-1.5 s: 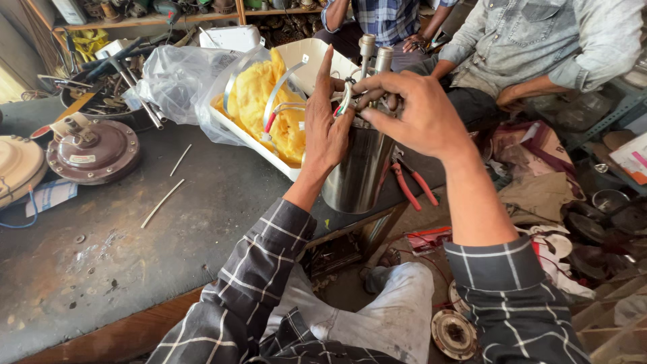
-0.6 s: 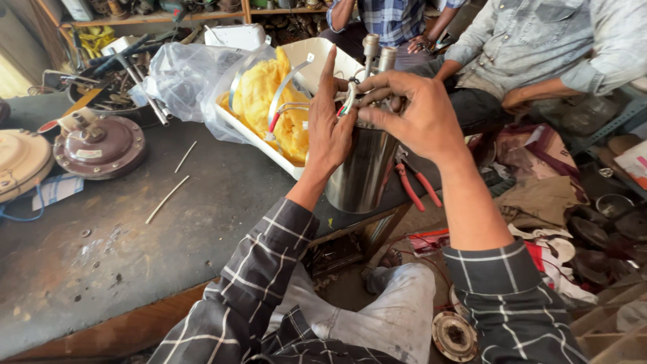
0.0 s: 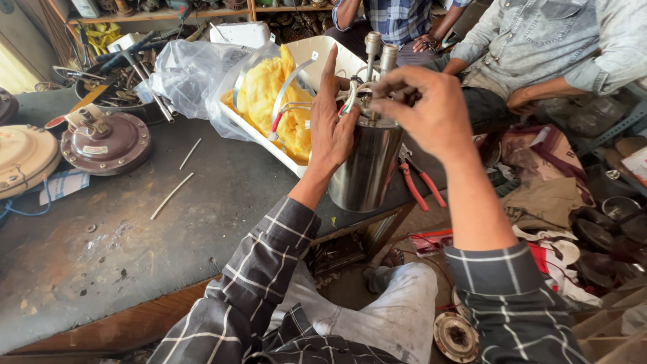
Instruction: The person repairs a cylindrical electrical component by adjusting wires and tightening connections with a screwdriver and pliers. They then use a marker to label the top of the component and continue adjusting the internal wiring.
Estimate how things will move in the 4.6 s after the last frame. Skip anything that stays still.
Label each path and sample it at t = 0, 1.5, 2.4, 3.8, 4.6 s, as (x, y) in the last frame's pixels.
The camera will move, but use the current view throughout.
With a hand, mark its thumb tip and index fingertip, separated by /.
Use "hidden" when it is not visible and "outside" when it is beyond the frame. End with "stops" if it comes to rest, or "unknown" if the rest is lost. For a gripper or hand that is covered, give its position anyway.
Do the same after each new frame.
steel cylindrical heater tank with wires: (364, 154) (364, 154) (367, 151) (358, 160) (350, 158)
left hand: (359, 105)/(329, 47) (353, 118)/(328, 47) (355, 117)/(329, 48) (338, 92)/(335, 57) (341, 95)/(326, 54)
right hand: (372, 105)/(374, 93) (379, 104)/(365, 83) (421, 86)/(417, 70) (360, 120)/(361, 105) (350, 113)/(364, 109)

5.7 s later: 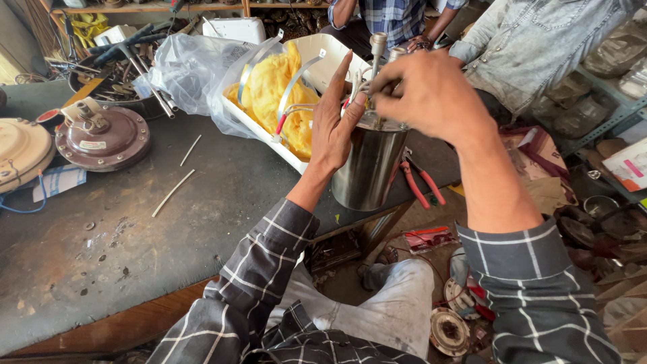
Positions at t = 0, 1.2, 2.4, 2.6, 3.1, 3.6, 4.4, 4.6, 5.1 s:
steel cylindrical heater tank with wires: (368, 152) (377, 152) (382, 153) (379, 155) (370, 154) (368, 148) (363, 156) (366, 156) (373, 153)
left hand: (363, 97)/(345, 55) (329, 88)/(340, 63) (367, 142)/(379, 78) (373, 142)/(347, 68) (361, 132)/(359, 50) (350, 191)/(371, 159) (299, 191)/(302, 183) (297, 168)/(291, 170) (374, 128)/(321, 65)
right hand: (379, 99)/(376, 86) (405, 119)/(414, 92) (416, 91)/(417, 86) (419, 91)/(416, 84) (422, 116)/(416, 114) (384, 148)/(410, 131) (381, 149)/(408, 138) (410, 142)/(407, 123) (438, 146)/(428, 104)

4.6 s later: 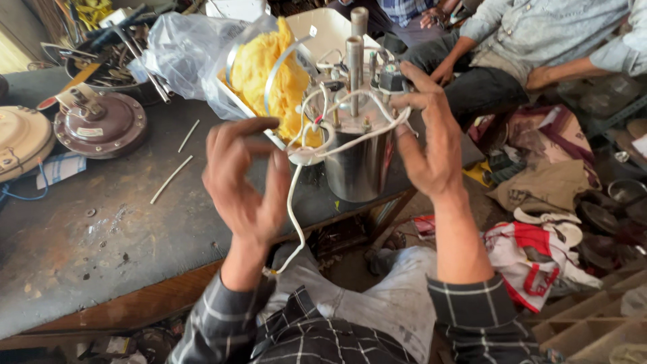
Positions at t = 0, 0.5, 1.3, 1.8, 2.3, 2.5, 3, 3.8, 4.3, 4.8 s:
steel cylindrical heater tank with wires: (357, 136) (364, 134) (350, 129) (310, 145) (302, 153) (306, 153) (322, 160) (328, 167) stops
yellow screwdriver: hidden hidden hidden (379, 138) (368, 139) (388, 133) (492, 103) (425, 153) (427, 149) (424, 154)
black thermostat with metal rod: (391, 79) (391, 79) (397, 105) (338, 151) (324, 165) (337, 169) (355, 176) (355, 187) (358, 190) (360, 189)
left hand: (279, 149)/(275, 152) (365, 107)/(309, 41) (326, 120)/(298, 34) (271, 139)/(261, 44) (250, 144)/(251, 53) (261, 148)/(266, 61) (282, 152)/(291, 64) (289, 156)/(301, 58) (287, 160)/(304, 56) (291, 156)/(305, 53)
right hand: (402, 121)/(399, 101) (433, 125)/(421, 79) (336, 197)/(368, 142) (285, 210)/(338, 163) (386, 144)/(368, 128) (374, 136)/(367, 129) (477, 104)/(558, 76) (389, 168)/(450, 117) (387, 163)/(457, 109) (381, 159)/(438, 109)

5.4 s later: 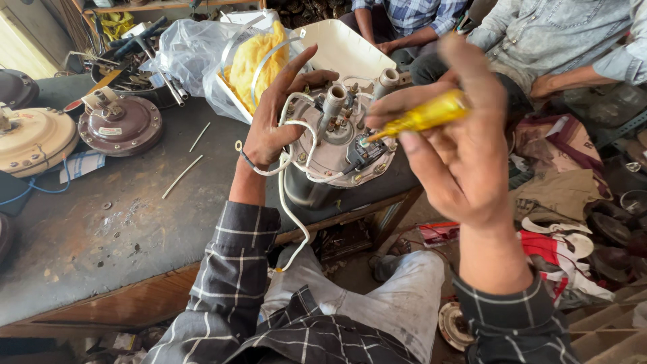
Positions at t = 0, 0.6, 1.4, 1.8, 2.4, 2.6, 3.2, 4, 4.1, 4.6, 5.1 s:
steel cylindrical heater tank with wires: (334, 150) (331, 145) (346, 145) (343, 147) stops
yellow screwdriver: (425, 116) (369, 189) (361, 237) (506, 157) (465, 105) (462, 103) (443, 92) (439, 90) (437, 88) (441, 86) (414, 144)
black thermostat with metal rod: (367, 150) (373, 147) (380, 143) (376, 141) (374, 140) (376, 139) (372, 140) stops
left hand: (304, 129)/(312, 47) (305, 125)/(314, 46) (318, 128)/(330, 49) (311, 131)/(329, 50) (310, 128)/(329, 50) (312, 128)/(331, 49) (313, 124)/(326, 48) stops
right hand: (403, 137)/(443, 68) (371, 164)/(351, 154) (337, 212)/(332, 200) (512, 130)/(477, 150) (428, 118)/(506, 65) (425, 117)/(495, 72) (421, 104)/(466, 54) (406, 108)/(452, 62) (405, 105)/(444, 44) (423, 98)/(471, 16) (397, 140)/(388, 129)

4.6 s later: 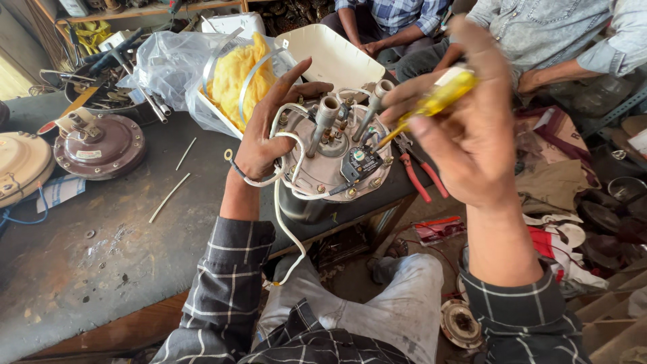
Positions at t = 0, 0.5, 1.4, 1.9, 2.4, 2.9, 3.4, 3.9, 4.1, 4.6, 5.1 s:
steel cylindrical heater tank with wires: (329, 160) (328, 160) (330, 163) (330, 163) (313, 154) (316, 151) (320, 147) (314, 154) stops
yellow screwdriver: (433, 103) (406, 158) (383, 179) (447, 112) (407, 80) (390, 66) (381, 70) (401, 119) (391, 145) (386, 165) (386, 160)
black thermostat with metal rod: (361, 164) (360, 163) (359, 166) (400, 104) (383, 78) (375, 66) (343, 67) (307, 69) stops
left hand: (297, 141)/(309, 58) (296, 141)/(308, 60) (297, 140)/(313, 58) (296, 136)/(318, 59) (269, 132)/(282, 57) (269, 125)/(287, 55) (278, 126)/(292, 58) (267, 133)/(284, 60) (268, 141)/(282, 66) (273, 137)/(278, 59) (249, 105)/(274, 45)
right hand: (413, 114)/(461, 27) (387, 151)/(378, 142) (366, 189)/(351, 147) (396, 148)/(391, 101) unknown

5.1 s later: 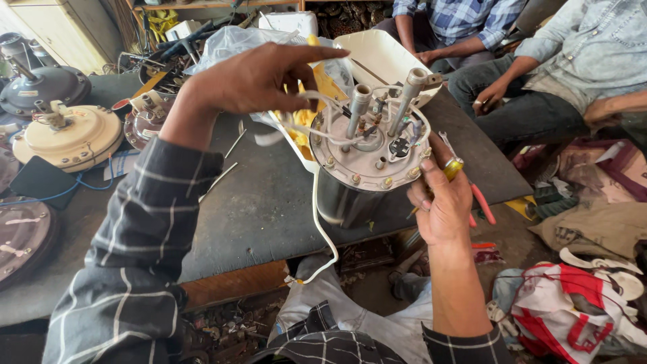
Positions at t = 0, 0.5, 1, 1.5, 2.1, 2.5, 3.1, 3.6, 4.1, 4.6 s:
yellow screwdriver: (448, 174) (455, 171) (438, 174) (413, 183) stops
red-handled pliers: (477, 197) (477, 197) (477, 197) (478, 186) (490, 152) (515, 94) (450, 71) (376, 45) (361, 38) (368, 36)
left hand: (310, 104)/(343, 46) (341, 105)/(346, 60) (357, 106)/(346, 82) (346, 101)/(354, 97) (334, 100)/(348, 97) (335, 102)/(349, 97) (339, 102)/(352, 95) (340, 101)/(352, 96) (341, 101)/(354, 95) (349, 99)/(363, 96)
right hand: (428, 162)/(425, 133) (434, 159)/(428, 131) (436, 150)/(424, 143) (434, 183)/(447, 156) (489, 153)/(508, 135) (584, 59)/(571, 59) unknown

